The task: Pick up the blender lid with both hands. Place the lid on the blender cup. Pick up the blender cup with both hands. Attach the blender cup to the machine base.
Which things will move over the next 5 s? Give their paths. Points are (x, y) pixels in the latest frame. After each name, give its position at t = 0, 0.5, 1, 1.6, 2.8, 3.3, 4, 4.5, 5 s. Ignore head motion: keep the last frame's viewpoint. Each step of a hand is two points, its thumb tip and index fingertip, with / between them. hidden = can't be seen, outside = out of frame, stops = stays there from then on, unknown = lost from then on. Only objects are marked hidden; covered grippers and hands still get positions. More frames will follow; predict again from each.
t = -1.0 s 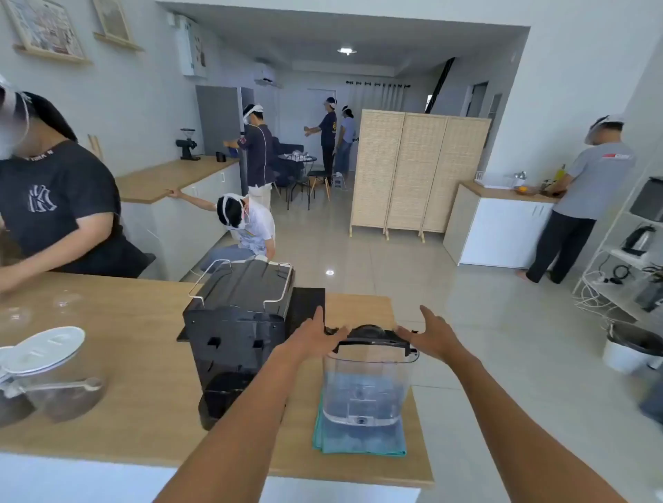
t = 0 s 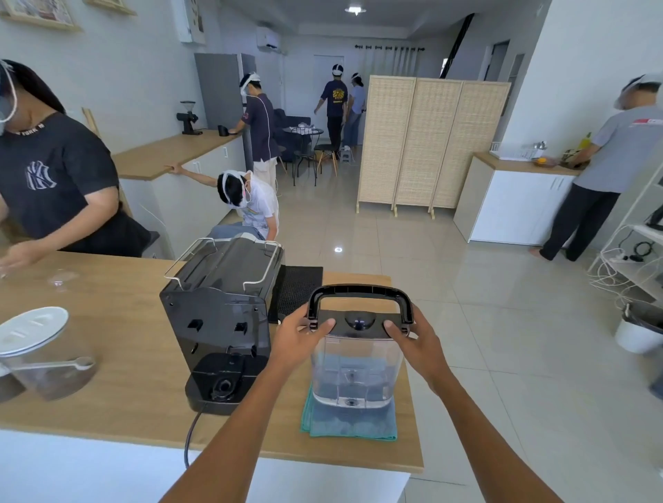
black lid with handle: (359, 315) (360, 312) (360, 314) (359, 317) (360, 328) (352, 327) (234, 315) (199, 310) (193, 303)
clear plastic tank (blender cup): (355, 368) (355, 368) (355, 368) (355, 368) (355, 374) (350, 376) (248, 371) (217, 366) (212, 360)
left hand: (331, 322)/(325, 308) (326, 304)/(321, 295) (329, 305)/(319, 295) (319, 296)/(321, 290) (348, 352)/(320, 301) (340, 354)/(317, 304) (217, 350)/(182, 297) (183, 343)/(157, 290) (178, 330)/(151, 282)
right hand: (387, 322)/(396, 300) (392, 314)/(400, 291) (395, 309)/(398, 292) (397, 304)/(397, 292) (373, 354)/(400, 306) (368, 357)/(393, 308) (252, 347)/(295, 293) (218, 340)/(262, 295) (210, 332)/(254, 292)

